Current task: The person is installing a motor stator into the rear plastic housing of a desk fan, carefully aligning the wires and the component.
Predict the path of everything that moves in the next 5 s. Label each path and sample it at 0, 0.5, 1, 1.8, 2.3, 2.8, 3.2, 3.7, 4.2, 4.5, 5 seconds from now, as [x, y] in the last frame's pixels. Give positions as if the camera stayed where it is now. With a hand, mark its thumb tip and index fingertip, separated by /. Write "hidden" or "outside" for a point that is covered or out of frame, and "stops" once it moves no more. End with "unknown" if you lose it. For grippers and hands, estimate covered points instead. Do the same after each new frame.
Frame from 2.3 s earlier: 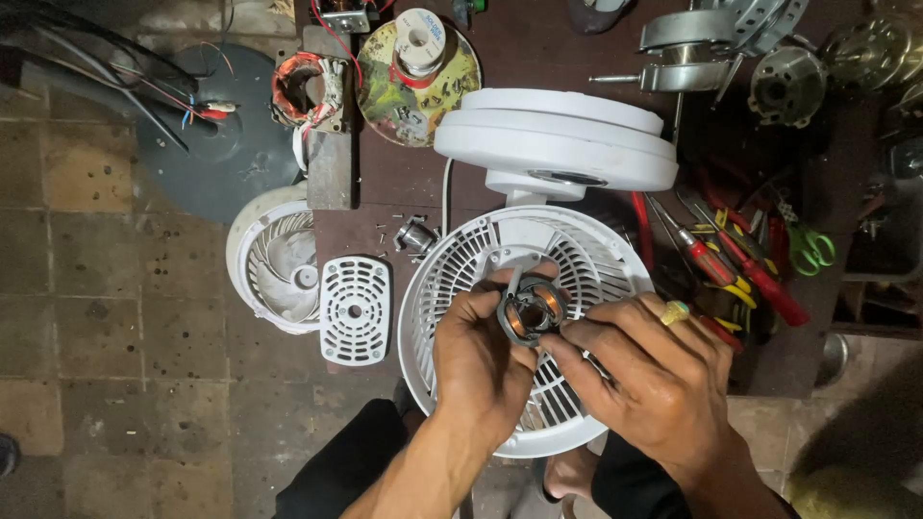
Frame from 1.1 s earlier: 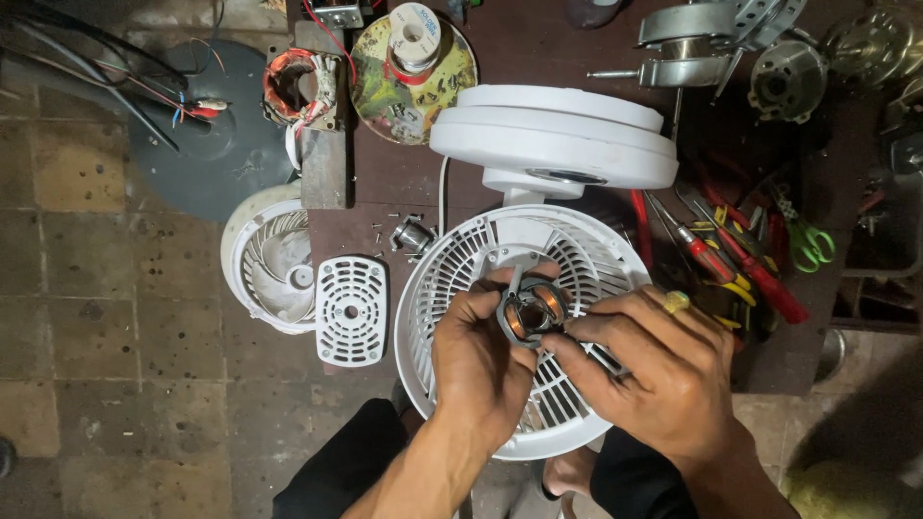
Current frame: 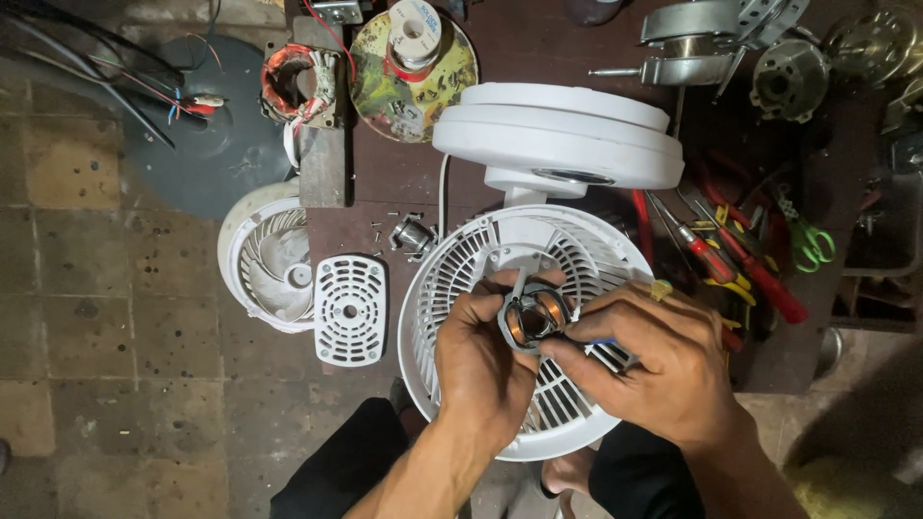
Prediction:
motor stator with copper coils: [534, 317] [535, 319] [535, 319] [536, 319] [529, 309] [545, 297] [550, 301] [553, 308] [555, 310] [554, 308] [551, 302]
left hand: [502, 300]/[512, 280] [503, 305]/[512, 286] [504, 306]/[514, 283] [505, 306]/[514, 283] [493, 314]/[497, 286] [518, 314]/[497, 289] stops
right hand: [541, 339]/[579, 338] [545, 342]/[574, 338] [548, 341]/[578, 342] [553, 340]/[579, 340] [533, 454]/[571, 354] [605, 366]/[587, 347] [617, 359]/[600, 342] [613, 368]/[596, 357] [606, 367]/[596, 355] [606, 371]/[586, 345] [611, 363]/[578, 328]

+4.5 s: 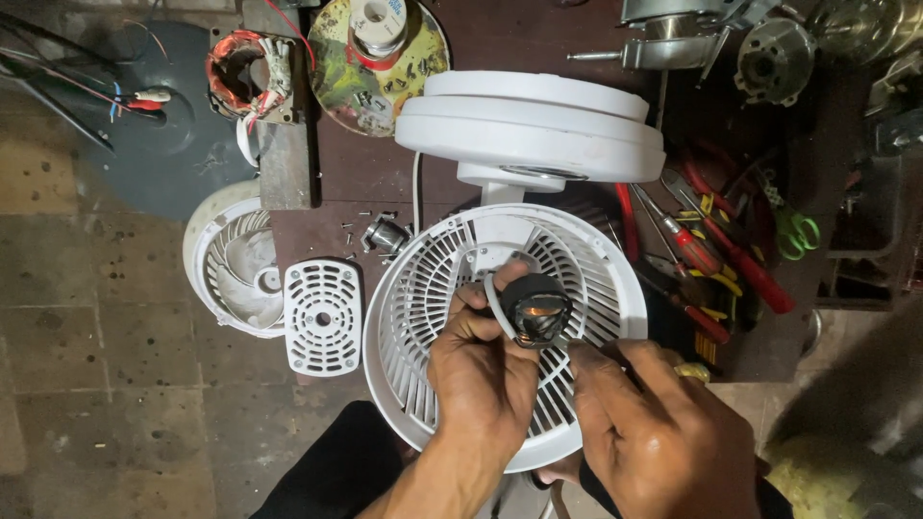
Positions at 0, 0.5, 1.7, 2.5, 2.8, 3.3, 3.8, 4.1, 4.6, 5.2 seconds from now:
motor stator with copper coils: [537, 311] [533, 305] [527, 296] [535, 301] [532, 299] [530, 294] [529, 290] [537, 291] [542, 293] [516, 271]
blue utility knife: hidden hidden hidden [596, 366] [600, 390] [609, 369] [619, 347] [618, 355] [623, 350] [632, 337]
left hand: [500, 329]/[477, 305] [501, 324]/[472, 299] [494, 318]/[472, 293] [500, 322]/[478, 296] [501, 319]/[476, 293] [501, 316]/[478, 288] [500, 302]/[480, 280] [509, 305]/[490, 283] [515, 304]/[499, 280] [488, 291]/[481, 258]
right hand: [591, 378]/[570, 352] [597, 369]/[561, 334] [577, 348]/[572, 314] [582, 372]/[575, 328] [583, 372]/[563, 322] [599, 359]/[563, 326] [584, 341]/[584, 304] [569, 334]/[572, 310] [573, 333]/[570, 342] [565, 324]/[572, 292]

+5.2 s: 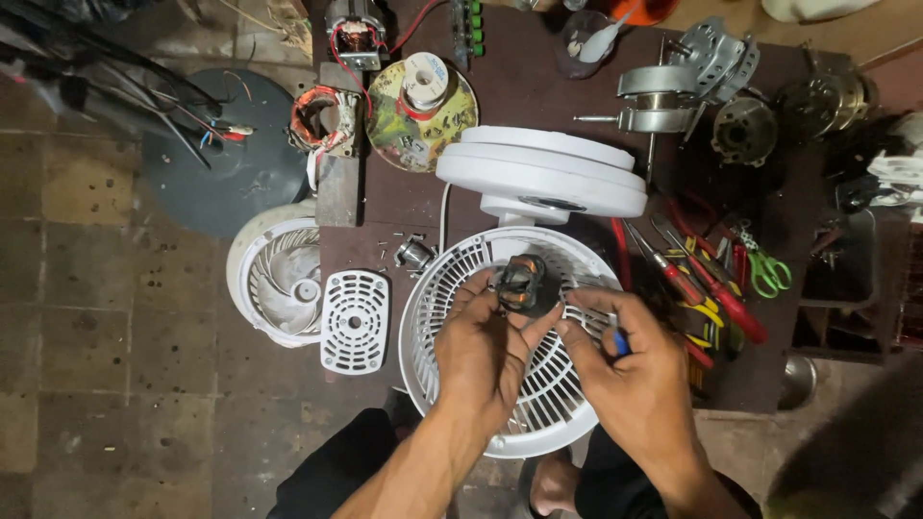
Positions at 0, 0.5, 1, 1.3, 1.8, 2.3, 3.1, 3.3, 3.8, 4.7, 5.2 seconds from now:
motor stator with copper coils: [525, 285] [530, 291] [520, 287] [525, 290] [526, 285] [525, 290] [538, 294] [546, 292] [541, 284] stops
blue utility knife: [619, 340] [608, 334] [593, 333] [600, 328] [607, 334] [602, 326] [602, 341] [606, 333] [603, 328] [612, 325] [619, 323]
left hand: [502, 301]/[496, 274] [503, 304]/[503, 280] [479, 282]/[487, 279] [478, 276]/[503, 283] [478, 270]/[512, 275] [478, 269]/[528, 275] [503, 266]/[538, 273] [514, 272]/[551, 283] [545, 298]/[540, 261] [539, 294]/[538, 255] [555, 308]/[541, 274]
right hand: [564, 328]/[571, 302] [564, 320]/[568, 292] [535, 332]/[547, 319] [558, 316]/[563, 304] [559, 324]/[553, 317] [564, 324]/[570, 316] [556, 322]/[557, 327] [564, 321]/[561, 326] [569, 321]/[569, 320] [576, 310]/[569, 308] [582, 305]/[578, 304]

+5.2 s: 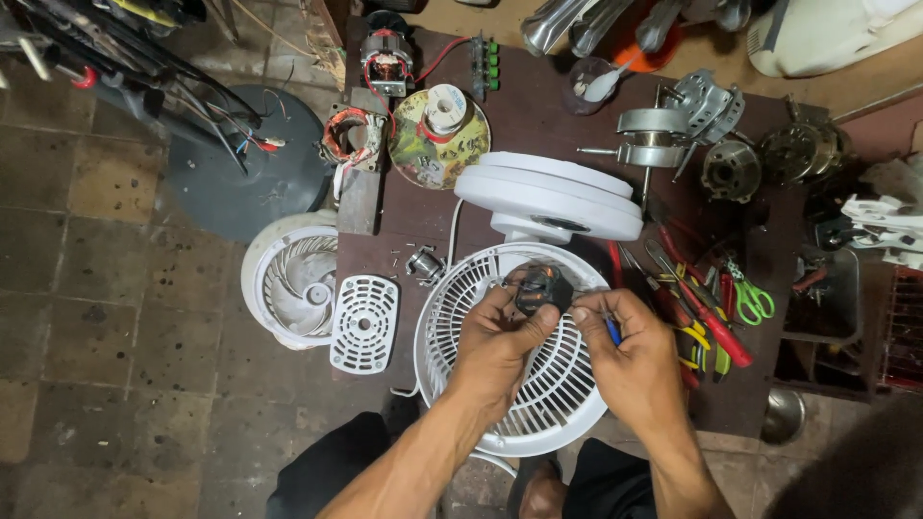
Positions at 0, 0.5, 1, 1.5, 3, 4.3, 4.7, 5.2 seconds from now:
blue utility knife: [613, 332] [608, 332] [606, 340] [588, 326] [591, 352] [599, 344] [608, 342] [612, 335]
left hand: [556, 314]/[544, 283] [566, 328]/[542, 285] [558, 333]/[538, 276] [558, 329]/[540, 271] [564, 337]/[537, 273] [555, 315]/[536, 271] [524, 273]/[547, 285] [522, 272]/[554, 291]
right hand: [580, 313]/[577, 312] [582, 322]/[571, 312] [560, 338]/[559, 327] [564, 317]/[552, 319] [562, 323]/[548, 313] [554, 323]/[557, 331] [567, 317]/[561, 311] [548, 318]/[568, 293]

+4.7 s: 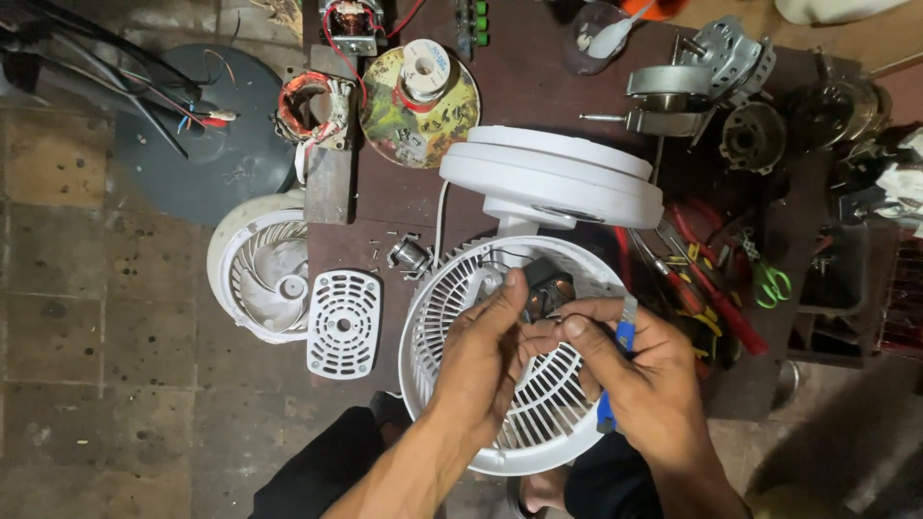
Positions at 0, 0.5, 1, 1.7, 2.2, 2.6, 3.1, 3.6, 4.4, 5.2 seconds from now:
motor stator with copper coils: [544, 288] [546, 298] [548, 306] [553, 293] [552, 298] [551, 297] [549, 297] [543, 291] [539, 306] [547, 315]
left hand: [522, 278]/[548, 287] [520, 277]/[557, 296] [535, 283]/[559, 306] [553, 298]/[559, 304] [568, 324]/[561, 288] [567, 326]/[557, 276] [567, 328]/[548, 267] [565, 318]/[550, 268] [547, 304]/[537, 289] [520, 316]/[541, 291]
right hand: [572, 324]/[564, 316] [552, 332]/[574, 301] [575, 331]/[579, 303] [590, 325]/[579, 318] [574, 332]/[570, 341] [572, 331]/[568, 341] [564, 329]/[571, 332] [561, 328]/[568, 323] [636, 299]/[635, 283] [655, 276]/[630, 273]

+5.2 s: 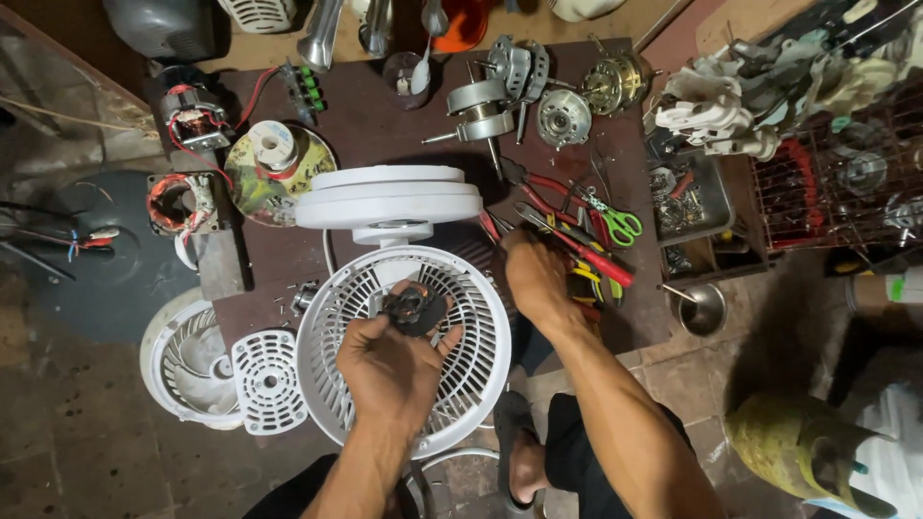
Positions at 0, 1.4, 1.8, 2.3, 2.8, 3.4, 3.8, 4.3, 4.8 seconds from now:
long red-handled screwdriver: [590, 255] hidden [461, 340] [452, 344] [453, 347] [499, 370] [454, 343] [452, 340] [511, 363]
left hand: [386, 316]/[405, 291] [378, 307]/[412, 280] [369, 302]/[407, 282] [376, 301]/[407, 293] [374, 303]/[406, 297] stops
right hand: [520, 250]/[506, 254] [582, 223]/[589, 227] [452, 350]/[436, 330] [446, 348]/[432, 334] [447, 351]/[433, 342] [459, 358]/[431, 331] [450, 342]/[435, 329] [446, 339]/[435, 326] [468, 344]/[435, 322]

